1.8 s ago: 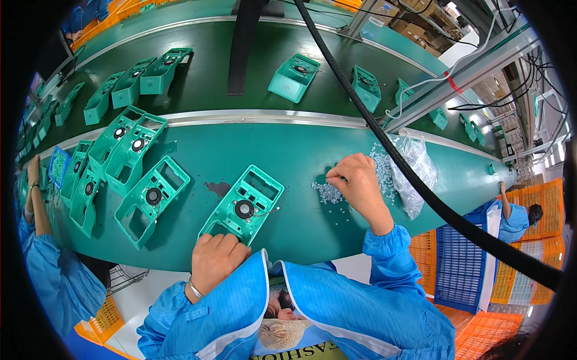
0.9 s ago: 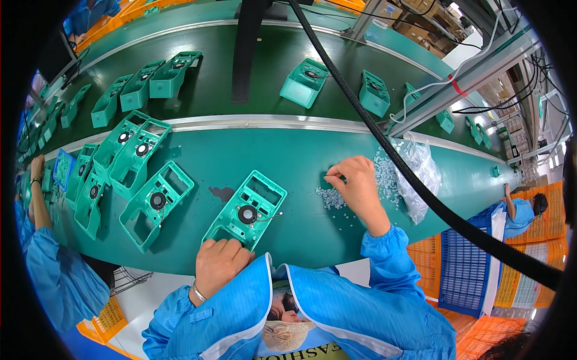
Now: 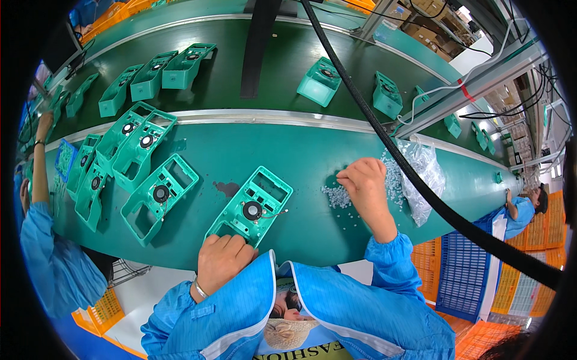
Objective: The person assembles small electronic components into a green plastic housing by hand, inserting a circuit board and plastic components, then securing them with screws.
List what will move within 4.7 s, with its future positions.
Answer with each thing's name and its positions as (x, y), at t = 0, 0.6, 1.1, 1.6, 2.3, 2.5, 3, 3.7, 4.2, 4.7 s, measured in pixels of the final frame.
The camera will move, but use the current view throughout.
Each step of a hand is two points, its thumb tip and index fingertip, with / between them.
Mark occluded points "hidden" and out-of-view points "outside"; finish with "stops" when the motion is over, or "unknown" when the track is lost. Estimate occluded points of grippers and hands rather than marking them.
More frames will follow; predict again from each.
green plastic housing with black fan: (250, 211) (250, 213) (245, 215) (246, 216) (241, 212) (242, 185) (265, 62) (291, 76) stops
green plastic housing with black fan: (188, 66) (188, 66) (188, 66) (188, 66) (188, 66) (188, 66) (188, 66) (223, 54) (262, 150) (241, 204)
left hand: (252, 256)/(244, 258) (253, 256)/(249, 256) (247, 260)/(243, 259) (248, 258)/(243, 258) (248, 255)/(244, 254) (253, 220)/(246, 222) (280, 74)/(276, 75) (211, 75)/(203, 75) (228, 200)/(221, 193) (245, 254)/(237, 254)
right hand: (341, 181)/(342, 179) (340, 182)/(339, 182) (271, 228)/(268, 226) (272, 227)/(266, 225) (269, 224)/(266, 222) (284, 202)/(281, 193) (356, 203)/(357, 196) (352, 170)/(354, 168) (352, 171)/(352, 169) (358, 171)/(356, 171)

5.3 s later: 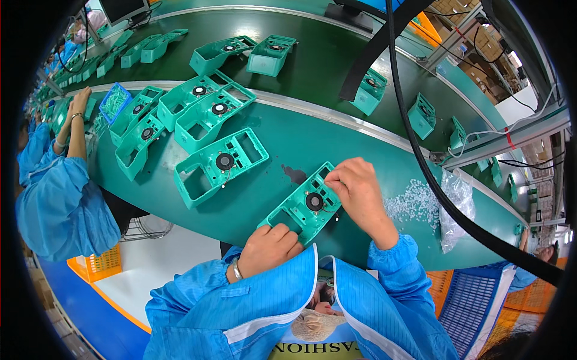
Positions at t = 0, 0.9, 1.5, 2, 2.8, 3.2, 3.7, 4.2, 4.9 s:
green plastic housing with black fan: (307, 207) (334, 73) (362, 79) stops
green plastic housing with black fan: (271, 55) (271, 55) (282, 48) (309, 198) (300, 205) (301, 199) (311, 197) stops
left hand: (295, 251)/(290, 251) (346, 105)/(339, 98) (285, 72)/(277, 72) (292, 236)/(286, 238) (293, 250)/(290, 245) (286, 251)/(284, 243) (282, 242)/(277, 241) stops
right hand: (329, 184)/(332, 182) (373, 188)/(375, 188) (369, 186)/(372, 184) (342, 177)/(345, 176) (315, 183)/(315, 179) (308, 196)/(305, 182) (396, 194)/(398, 192) stops

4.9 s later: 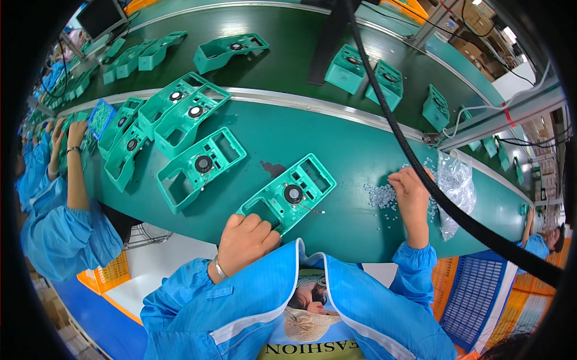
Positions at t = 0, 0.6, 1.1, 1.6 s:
green plastic housing with black fan: (288, 196) (284, 199) (277, 202) (276, 203)
right hand: (391, 182)/(393, 179) (312, 217)/(312, 212) (304, 217)/(305, 216) (303, 214)/(304, 213)

